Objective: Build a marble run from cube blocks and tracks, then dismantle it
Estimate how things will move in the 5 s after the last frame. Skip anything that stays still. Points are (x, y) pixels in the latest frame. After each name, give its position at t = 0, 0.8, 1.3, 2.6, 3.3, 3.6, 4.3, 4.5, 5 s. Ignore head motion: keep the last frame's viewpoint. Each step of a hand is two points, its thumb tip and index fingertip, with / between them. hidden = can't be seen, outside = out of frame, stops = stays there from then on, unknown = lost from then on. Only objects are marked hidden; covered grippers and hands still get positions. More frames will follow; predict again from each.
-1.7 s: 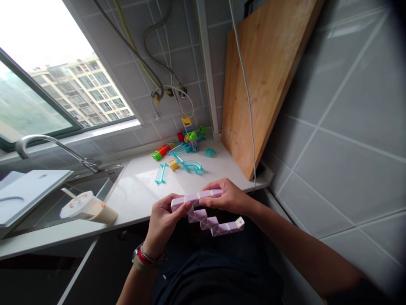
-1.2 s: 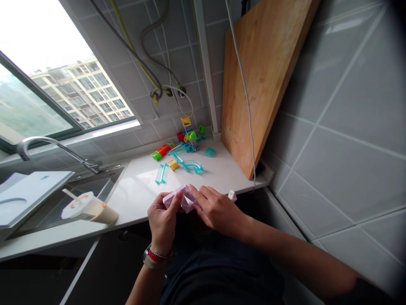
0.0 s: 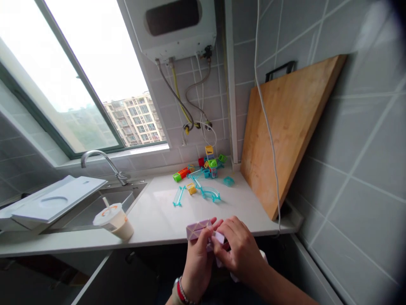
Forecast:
purple and white snake cube puzzle: (208, 235) (209, 235) (211, 234) (195, 220) (209, 225) (209, 227) (220, 229) (219, 229) (207, 223)
left hand: (210, 224)/(213, 217) (209, 226)/(206, 214) (213, 223)/(208, 210) (176, 208)/(173, 201) (210, 228)/(207, 218) (210, 230)/(208, 222) (212, 230)/(218, 228) (213, 233)/(216, 223) (214, 236)/(214, 226)
right hand: (216, 238)/(215, 238) (212, 239)/(212, 237) (214, 241)/(214, 239) (229, 215)/(224, 213) (220, 237)/(215, 219) (220, 236)/(217, 229) (224, 245)/(227, 229) (225, 243)/(226, 227) (222, 228)/(222, 226)

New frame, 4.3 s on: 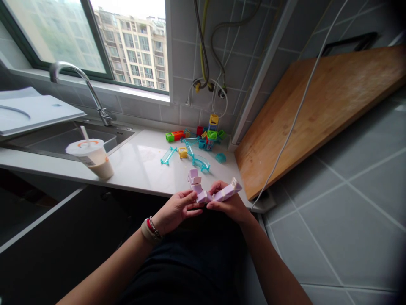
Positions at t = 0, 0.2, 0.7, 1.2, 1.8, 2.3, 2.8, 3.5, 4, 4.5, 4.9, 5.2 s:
purple and white snake cube puzzle: (206, 194) (205, 194) (196, 186) (203, 190) (202, 192) (198, 191) (200, 183) (188, 180) (191, 183) (197, 187) (192, 182) (193, 194)
left hand: (199, 193)/(203, 193) (200, 195)/(203, 188) (200, 198)/(201, 190) (205, 206)/(205, 196) (197, 193)/(200, 190) (197, 194)/(198, 188) (200, 201)/(199, 191) (201, 194)/(202, 188) (207, 195)/(205, 186) (211, 196)/(208, 188) (207, 199)/(205, 192) (199, 205)/(200, 198)
right hand: (208, 207)/(213, 196) (208, 206)/(212, 194) (210, 193)/(207, 193) (207, 198)/(206, 200) (206, 197)/(204, 195) (206, 197)/(210, 204) (212, 185)/(209, 198) (213, 185)/(199, 183) (213, 186)/(204, 186) (216, 191)/(207, 189) (212, 185)/(202, 187) (208, 187)/(206, 197)

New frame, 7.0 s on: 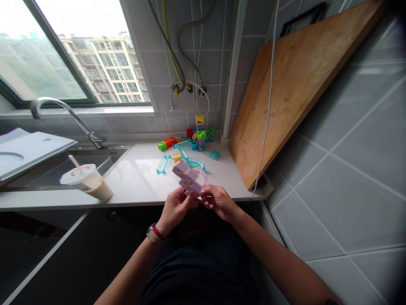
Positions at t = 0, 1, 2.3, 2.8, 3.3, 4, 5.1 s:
purple and white snake cube puzzle: (192, 179) (198, 189) (194, 193) (194, 195) (192, 202) (183, 206) (191, 210)
left hand: (196, 195)/(196, 192) (190, 191)/(199, 194) (196, 204)/(198, 197) (195, 203)/(195, 192) (194, 207)/(188, 207) (182, 210)/(183, 205) (186, 210)/(194, 207)
right hand: (203, 185)/(202, 194) (204, 199)/(199, 190) (196, 205)/(196, 196) (197, 204)/(197, 199) (196, 210)/(195, 206) (184, 216)/(181, 215) (195, 215)/(187, 206)

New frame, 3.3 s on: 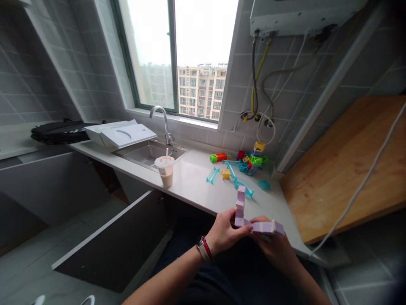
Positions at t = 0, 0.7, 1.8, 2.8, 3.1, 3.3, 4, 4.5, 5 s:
purple and white snake cube puzzle: (249, 222) (241, 222) (253, 230) (249, 222) (248, 224) (248, 227) (247, 242) (236, 236) (217, 240)
left hand: (254, 229)/(244, 225) (239, 225)/(238, 220) (251, 227)/(251, 228) (251, 237)/(249, 229) (249, 241)/(248, 232) (251, 245)/(248, 232) (253, 272)/(260, 260) (248, 267)/(247, 247) (213, 231)/(222, 244)
right hand: (251, 232)/(250, 228) (241, 232)/(239, 230) (255, 237)/(251, 224) (252, 235)/(248, 233) (250, 239)/(247, 233) (252, 241)/(246, 233) (256, 266)/(252, 253) (247, 256)/(249, 252) (224, 262)/(227, 255)

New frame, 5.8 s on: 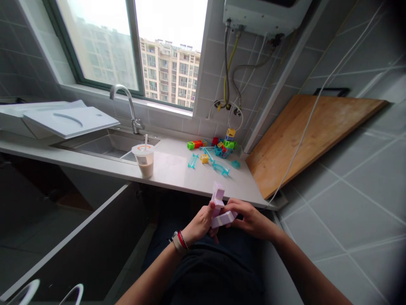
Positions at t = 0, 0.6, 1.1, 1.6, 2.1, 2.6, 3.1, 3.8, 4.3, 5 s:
purple and white snake cube puzzle: (220, 210) (222, 211) (239, 210) (242, 211) (228, 194) (225, 186) (224, 187) (225, 191) (231, 198) (233, 205)
left hand: (213, 201)/(223, 225) (214, 199)/(227, 229) (233, 207)/(239, 230) (235, 208)/(243, 229) (242, 208)/(233, 213) (235, 197)/(231, 193) (235, 197)/(233, 193) (231, 203)/(228, 198) (228, 191)/(237, 200) (228, 191)/(233, 203)
right hand: (226, 223)/(222, 219) (230, 216)/(224, 210) (247, 221)/(241, 212) (251, 219)/(243, 211) (248, 210)/(246, 202) (241, 203)/(235, 193) (237, 198)/(234, 200) (243, 194)/(246, 209) (240, 210)/(238, 195) (239, 222)/(239, 214)

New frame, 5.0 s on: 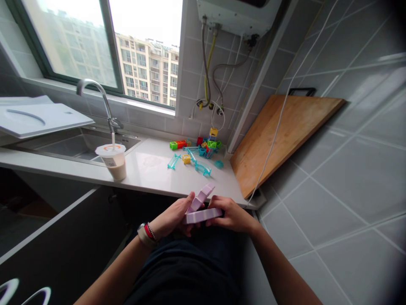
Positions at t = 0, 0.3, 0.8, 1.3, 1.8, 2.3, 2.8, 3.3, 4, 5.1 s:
purple and white snake cube puzzle: (202, 208) (209, 196) (211, 198) (213, 201) (213, 208) (211, 204) (212, 199) (213, 202) (210, 196) (207, 195)
left hand: (196, 193)/(205, 205) (199, 198)/(203, 196) (206, 207)/(207, 205) (200, 210)/(204, 199) (194, 207)/(203, 202) (198, 214)/(211, 209) (195, 210)/(210, 207) (201, 216)/(215, 212) (208, 202)/(207, 199) (208, 204)/(202, 201)
right hand: (206, 226)/(209, 217) (211, 202)/(210, 199) (213, 203)/(213, 205) (211, 202)/(210, 213) (218, 205)/(210, 215) (215, 213)/(215, 222) (222, 221)/(216, 210) (222, 214)/(216, 217) (218, 212)/(218, 202) (217, 215)/(224, 201)

